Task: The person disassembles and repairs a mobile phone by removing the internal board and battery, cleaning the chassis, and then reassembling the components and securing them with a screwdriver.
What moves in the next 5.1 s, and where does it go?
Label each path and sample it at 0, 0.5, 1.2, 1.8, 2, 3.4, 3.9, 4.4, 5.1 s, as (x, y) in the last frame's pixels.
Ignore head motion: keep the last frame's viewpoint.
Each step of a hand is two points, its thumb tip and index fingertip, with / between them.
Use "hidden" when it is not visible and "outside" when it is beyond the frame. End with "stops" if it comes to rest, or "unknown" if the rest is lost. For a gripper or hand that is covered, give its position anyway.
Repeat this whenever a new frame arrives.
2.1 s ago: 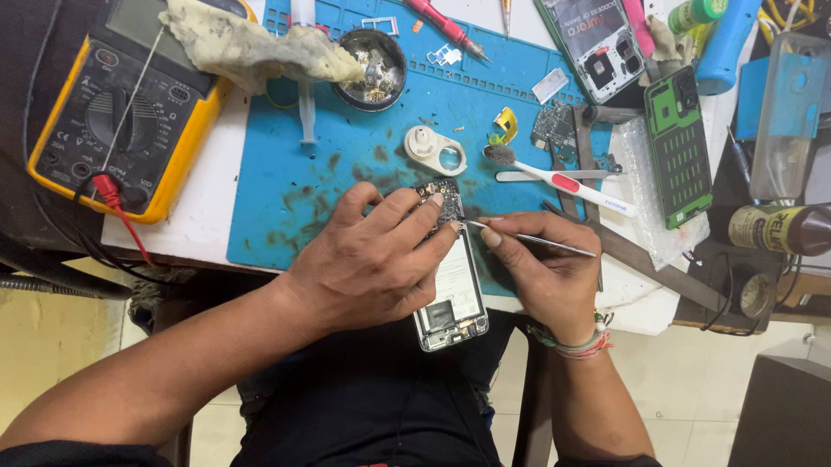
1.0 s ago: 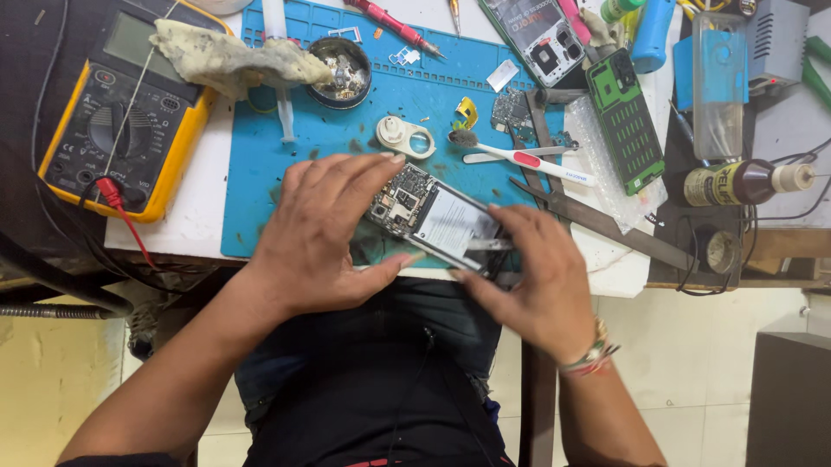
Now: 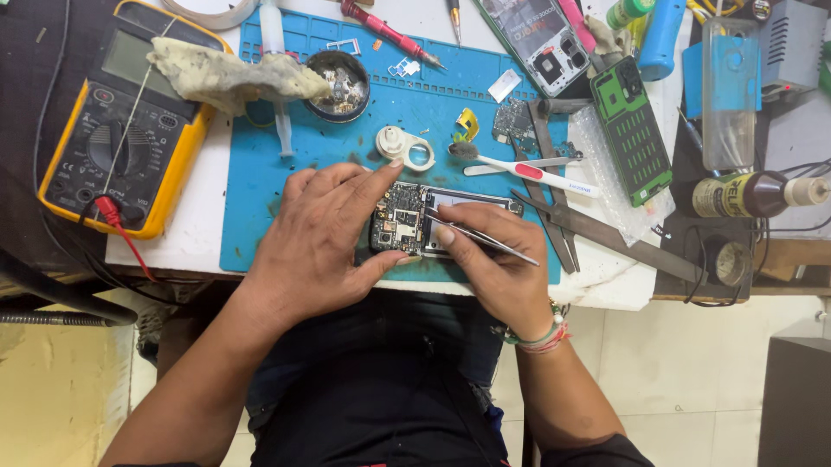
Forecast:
metal tweezers: (483, 239) (485, 244) (477, 243) (477, 242) (484, 245) (488, 180) stops
green phone chassis frame: (539, 39) (539, 39) (539, 39) (539, 39) (539, 39) hidden (529, 73) (485, 102) (446, 215)
clear printed plastic film: (530, 18) (530, 18) (530, 18) (530, 18) (530, 18) hidden (543, 27) (500, 112) (475, 101)
left hand: (400, 262)/(395, 163) (400, 261)/(390, 160) (401, 261)/(387, 158) (400, 262)/(387, 160) (401, 262)/(387, 161) (396, 266)/(378, 180) (407, 216)/(385, 138) (416, 141)/(433, 117) (369, 211)/(390, 170)

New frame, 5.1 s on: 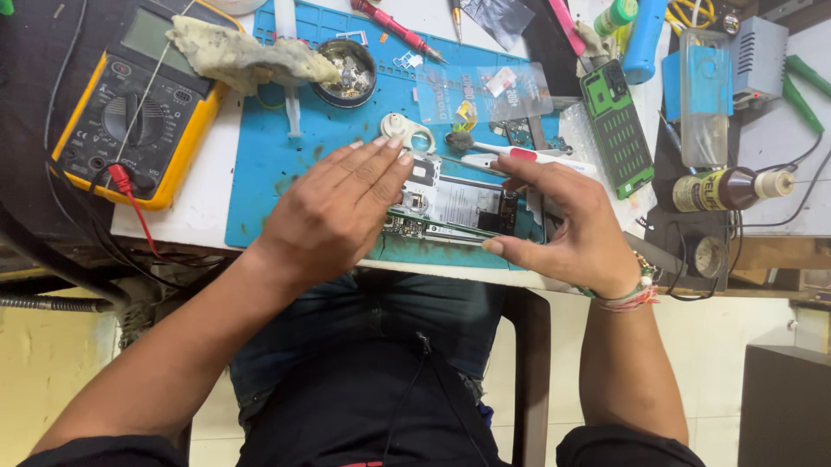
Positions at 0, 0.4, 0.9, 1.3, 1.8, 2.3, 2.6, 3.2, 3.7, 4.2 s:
green phone chassis frame: (454, 197) (449, 206) (439, 210) (439, 210) (440, 211) (434, 211) stops
clear printed plastic film: (483, 93) (483, 93) (481, 98) (535, 24) (552, 22) hidden hidden hidden hidden hidden
dirty yellowish rag: (247, 56) (247, 56) (247, 56) (247, 56) (247, 56) (247, 56) (235, 37) (220, 41) stops
round black tin of scraps: (343, 73) (343, 73) (343, 73) (343, 73) (343, 73) (343, 73) (336, 76) (343, 48) stops
left hand: (382, 191)/(403, 152) (410, 249)/(410, 152) (405, 253)/(409, 160) (404, 251)/(409, 161) (405, 254)/(414, 166) (399, 232)/(393, 157) (327, 124)/(293, 63) (344, 134)/(302, 75) (367, 191)/(369, 140) (438, 222)/(451, 179)
right hand: (491, 248)/(499, 160) (478, 253)/(485, 173) (524, 160)/(514, 135) (562, 118)/(575, 64) (549, 132)/(552, 107) (496, 2)/outside outside (506, 18)/(518, 11) (455, 102)/(473, 87) (477, 197)/(491, 173)

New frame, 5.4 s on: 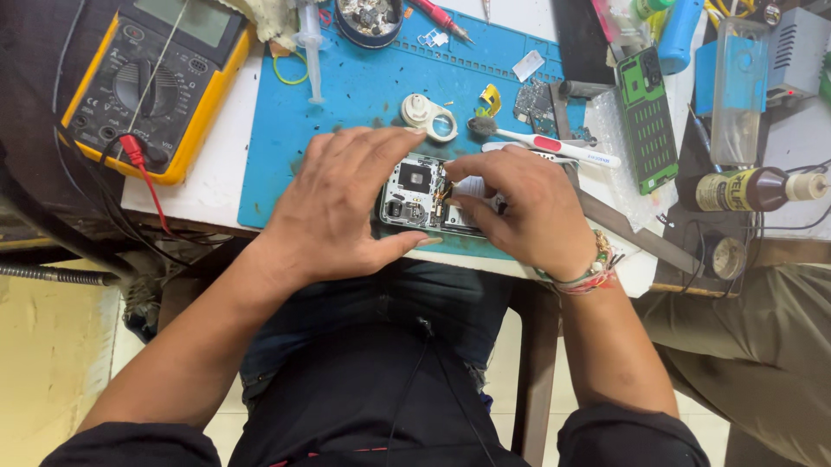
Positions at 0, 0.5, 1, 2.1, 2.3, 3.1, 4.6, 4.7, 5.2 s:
opened phone with board and battery: (454, 196) (438, 200) (477, 199) (477, 199) (477, 199) (477, 199) (475, 164) (470, 157) (463, 155)
green phone chassis frame: (448, 196) (437, 197) (428, 183) (343, 112) (343, 112) (343, 112) (396, 139) (411, 154) (459, 236)
small flex cable: (444, 192) (438, 198) (501, 155) (488, 218) (487, 219) (470, 227) (462, 242) (477, 226) (571, 221)
left hand: (418, 239)/(417, 131) (416, 237)/(416, 131) (390, 228)/(380, 122) (471, 230)/(474, 218) (471, 234)/(472, 217) (449, 234)/(454, 220) (364, 195)/(323, 118) (375, 200)/(356, 143) (404, 261)/(427, 249)
right hand: (458, 203)/(455, 172) (466, 203)/(448, 190) (512, 184)/(526, 175) (492, 226)/(510, 208) (490, 227)/(508, 212) (509, 220)/(522, 197) (482, 248)/(479, 247) (503, 235)/(498, 234) (606, 229)/(593, 224)

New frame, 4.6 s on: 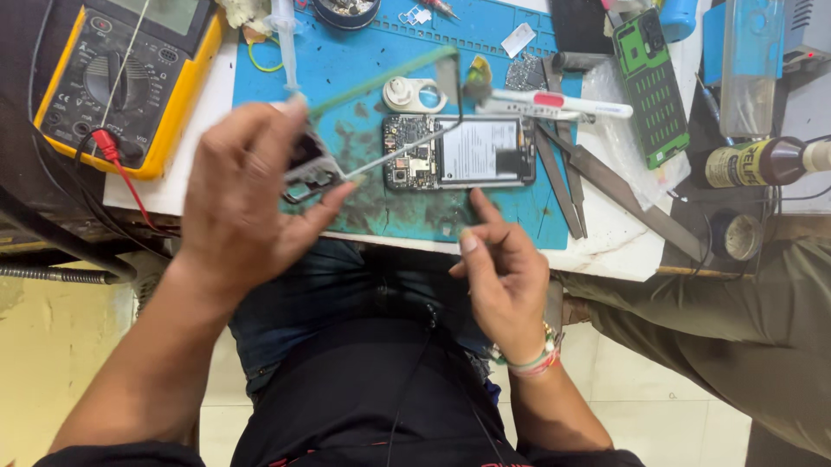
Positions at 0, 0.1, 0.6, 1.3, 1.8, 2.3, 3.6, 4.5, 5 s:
green phone chassis frame: (370, 126) (387, 141) (441, 225) (436, 240) (432, 235) (431, 232) stops
small flex cable: (451, 231) (466, 214) (562, 206) (424, 212) (426, 212) (420, 201) stops
left hand: (344, 186)/(291, 107) (356, 191)/(327, 132) (387, 252)/(409, 240) (399, 267)/(400, 210) (397, 269)/(399, 208) (397, 264)/(399, 205) (398, 258)/(397, 207) stops
right hand: (471, 236)/(468, 236) (492, 223)/(487, 222) (598, 213)/(584, 208) (443, 216)/(452, 211) (443, 213)/(455, 214) (436, 203)/(458, 209) (437, 201)/(450, 192) (439, 207)/(449, 189) (431, 203)/(444, 192)

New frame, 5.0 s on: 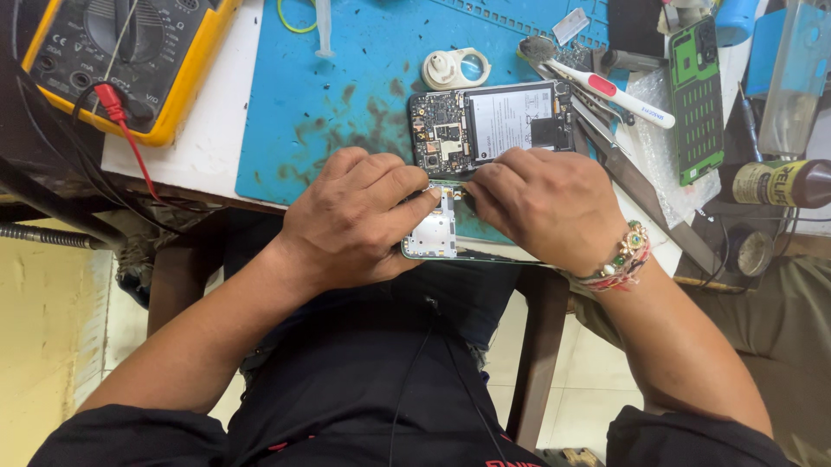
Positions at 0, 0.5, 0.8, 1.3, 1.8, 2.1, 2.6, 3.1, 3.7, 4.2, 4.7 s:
opened phone with board and battery: (491, 126) (491, 126) (491, 126) (491, 126) (491, 126) (491, 126) (491, 126) (491, 126) (491, 126) (486, 142) (473, 182)
green phone chassis frame: (470, 222) (472, 223) (472, 222) (478, 226) (479, 225) (479, 223) (479, 224) (486, 225) (498, 143) (492, 148) (478, 187)
small flex cable: (460, 192) (463, 194) (461, 194) (470, 194) (472, 194) (472, 194) (472, 194) (470, 197) (483, 175) (483, 178) (469, 218)
left hand: (431, 250)/(432, 193) (432, 249)/(433, 195) (432, 249)/(433, 195) (431, 248)/(435, 196) (432, 246)/(434, 195) (435, 247)/(434, 195) (431, 247)/(434, 195) (431, 243)/(434, 196) (438, 207)/(428, 84) (441, 199)/(441, 83) (427, 225)/(448, 123)
right hand: (468, 194)/(484, 183) (480, 187)/(488, 182) (475, 191)/(488, 183) (495, 181)/(501, 177) (495, 194)/(503, 180) (498, 193)/(503, 180) (497, 195)/(503, 182) (535, 259)/(563, 207) (557, 116)/(571, 97) (494, 201)/(519, 96) (492, 231)/(516, 145)

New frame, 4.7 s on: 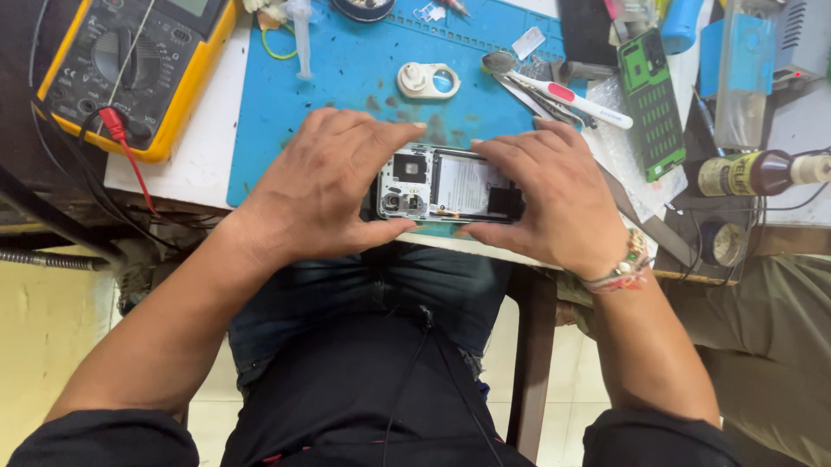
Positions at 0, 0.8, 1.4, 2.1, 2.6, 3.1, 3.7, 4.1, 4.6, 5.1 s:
opened phone with board and battery: (449, 185) (450, 186) (441, 186) (442, 184) (443, 183) (455, 185) (454, 196) (467, 189) (459, 195) (467, 191)
green phone chassis frame: (449, 185) (448, 182) (441, 183) (439, 182) (440, 181) (452, 184) (456, 195) (471, 195) (465, 202) (474, 197)
left hand: (406, 225)/(414, 127) (411, 230)/(409, 133) (403, 231)/(405, 146) (405, 232)/(404, 147) (404, 229)/(404, 145) (406, 227)/(412, 148) (404, 230)/(408, 159) (422, 226)/(436, 179) (417, 204)/(439, 187) (437, 194)/(468, 188)
right hand: (468, 227)/(481, 145) (443, 205)/(486, 103) (434, 207)/(470, 85) (434, 210)/(464, 81) (438, 209)/(462, 88) (481, 197)/(515, 126) (484, 248)/(501, 185) (500, 218)/(505, 202) (501, 213)/(499, 201) (486, 211)/(487, 193)

